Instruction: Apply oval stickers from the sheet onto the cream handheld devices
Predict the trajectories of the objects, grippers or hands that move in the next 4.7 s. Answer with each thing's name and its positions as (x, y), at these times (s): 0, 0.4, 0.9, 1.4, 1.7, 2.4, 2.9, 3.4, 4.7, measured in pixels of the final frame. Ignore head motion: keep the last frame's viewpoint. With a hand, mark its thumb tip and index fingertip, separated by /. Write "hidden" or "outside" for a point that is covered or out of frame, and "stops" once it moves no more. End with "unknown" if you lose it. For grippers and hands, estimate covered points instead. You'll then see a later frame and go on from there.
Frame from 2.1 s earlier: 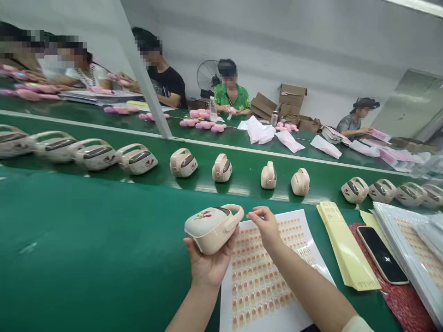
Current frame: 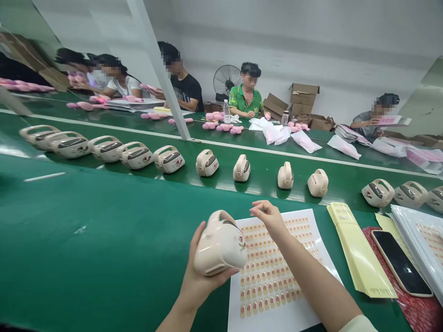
cream handheld device: (220, 245) (255, 258) (261, 262) (265, 267) (265, 267) (270, 267) (273, 267) (357, 182) (349, 191)
white sheet of oval stickers: (278, 267) (278, 267) (278, 267) (278, 267) (278, 267) (278, 267) (278, 267) hidden (232, 263)
left hand: (232, 263)/(205, 225) (256, 282)/(249, 235) (258, 286)/(252, 238) (259, 292)/(251, 241) (260, 289)/(252, 241) (261, 282)/(257, 242) unknown
right hand: (248, 212)/(248, 219) (254, 247)/(258, 251) (259, 250)/(258, 253) (259, 275)/(259, 244) (260, 274)/(257, 245) (264, 253)/(263, 230) (284, 243)/(290, 254) (360, 184)/(362, 188) (290, 238)/(283, 232)

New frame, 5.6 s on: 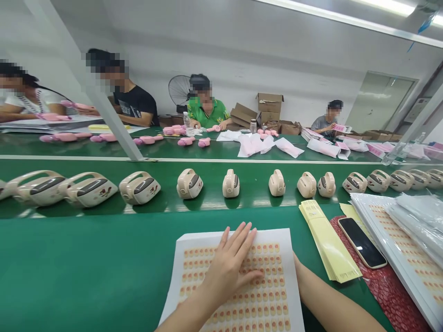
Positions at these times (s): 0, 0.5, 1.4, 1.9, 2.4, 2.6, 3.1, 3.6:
white sheet of oval stickers: (235, 290) (238, 298) (233, 298) (232, 303) (229, 305) (229, 306) (233, 305) (235, 300)
left hand: (262, 272)/(257, 232) (258, 272)/(259, 248) (223, 266)/(224, 248) (225, 271)/(216, 282) (250, 255)/(242, 267) (236, 268)/(241, 256) (213, 262)/(216, 262) (198, 257)/(190, 264)
right hand: (264, 239)/(246, 245) (263, 261)/(257, 261) (261, 248)/(258, 253) (262, 245)/(263, 253) (256, 253)/(257, 258) (257, 252)/(260, 262) (256, 247)/(258, 256) (264, 239)/(269, 248)

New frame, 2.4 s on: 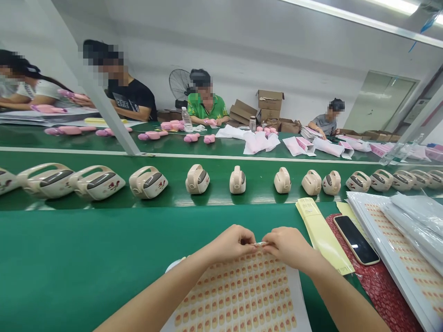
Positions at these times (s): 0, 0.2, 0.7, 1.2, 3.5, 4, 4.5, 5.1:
white sheet of oval stickers: (237, 295) (237, 296) (241, 295) (242, 291) (234, 276) stops
cream handheld device: (282, 181) (282, 181) (282, 181) (282, 181) hidden hidden (199, 267) (222, 249)
cream handheld device: (311, 183) (311, 183) (311, 183) (311, 183) (280, 184) (259, 204) stops
left hand: (260, 248)/(253, 258) (247, 259)/(250, 249) (226, 253)/(227, 253) (210, 248)/(202, 255) unknown
right hand: (265, 246)/(265, 251) (266, 245)/(269, 254) (264, 240)/(267, 249) (271, 233)/(276, 241) (290, 185)/(289, 183) (287, 204)/(286, 199) (299, 212)/(302, 216) (218, 246)/(228, 247)

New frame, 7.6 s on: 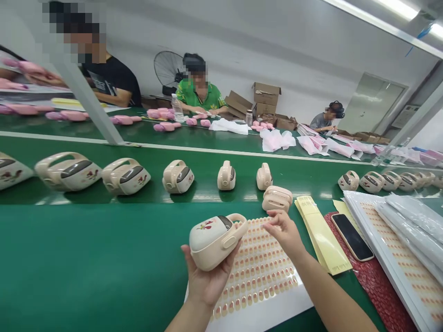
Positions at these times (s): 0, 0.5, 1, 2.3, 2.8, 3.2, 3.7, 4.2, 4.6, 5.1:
cream handheld device: (215, 240) (219, 243) (221, 244) (249, 255) (248, 255) (253, 264) (251, 264) (251, 265) (250, 259) (249, 260)
left hand: (185, 244)/(215, 221) (193, 245)/(214, 232) (200, 245)/(217, 230) (252, 272)/(246, 235) (251, 272)/(244, 235) (254, 285)/(252, 243) (253, 283)/(248, 243) (253, 285)/(249, 242) (248, 277)/(246, 241) (249, 281)/(247, 238)
right hand: (263, 225)/(266, 230) (234, 242)/(242, 249) (230, 245)/(241, 226) (252, 246)/(257, 249) (255, 257)/(250, 248) (249, 242)/(249, 225) (259, 253)/(251, 227) (257, 254)/(253, 229) (259, 245)/(255, 251) (252, 247)/(257, 250)

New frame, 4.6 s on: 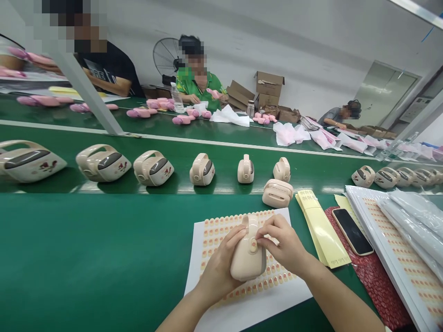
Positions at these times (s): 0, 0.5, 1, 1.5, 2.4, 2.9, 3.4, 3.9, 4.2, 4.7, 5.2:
cream handheld device: (248, 252) (248, 252) (248, 251) (252, 268) (314, 168) (328, 172) stops
cream handheld device: (282, 170) (282, 170) (282, 170) (282, 170) (282, 170) (294, 153) (234, 245) (234, 242) (236, 240) (238, 241) (235, 237)
left hand: (247, 269)/(245, 234) (247, 272)/(246, 231) (248, 271)/(245, 232) (247, 312)/(238, 243) unknown
right hand: (258, 238)/(254, 244) (251, 240)/(256, 243) (247, 245)/(250, 222) (260, 235)/(267, 239) (304, 166)/(310, 163) (302, 168)/(299, 162) (273, 218)/(268, 203) (312, 197)/(312, 197) (313, 194)/(313, 195) (315, 188)/(312, 191) (245, 234)/(250, 238)

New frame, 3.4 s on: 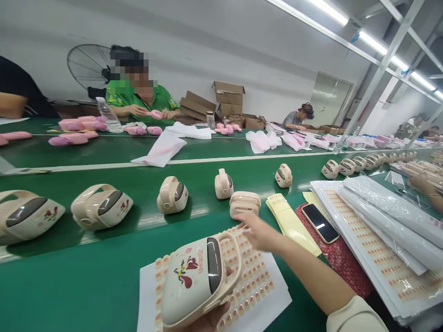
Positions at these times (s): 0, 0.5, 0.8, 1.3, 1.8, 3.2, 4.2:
cream handheld device: (197, 279) (197, 275) (199, 271) (200, 272) (191, 270) (174, 272) (169, 273)
left hand: (173, 287)/(201, 264) (159, 278)/(187, 256) (159, 280)/(179, 256) (172, 288)/(189, 255) (187, 279)/(185, 251) (150, 296)/(154, 255) (144, 287)/(172, 246)
right hand: (244, 231)/(236, 217) (284, 198)/(285, 198) (285, 195)/(286, 196) (284, 190)/(283, 192) (204, 262)/(213, 264) (282, 199)/(282, 198) (192, 260)/(204, 265)

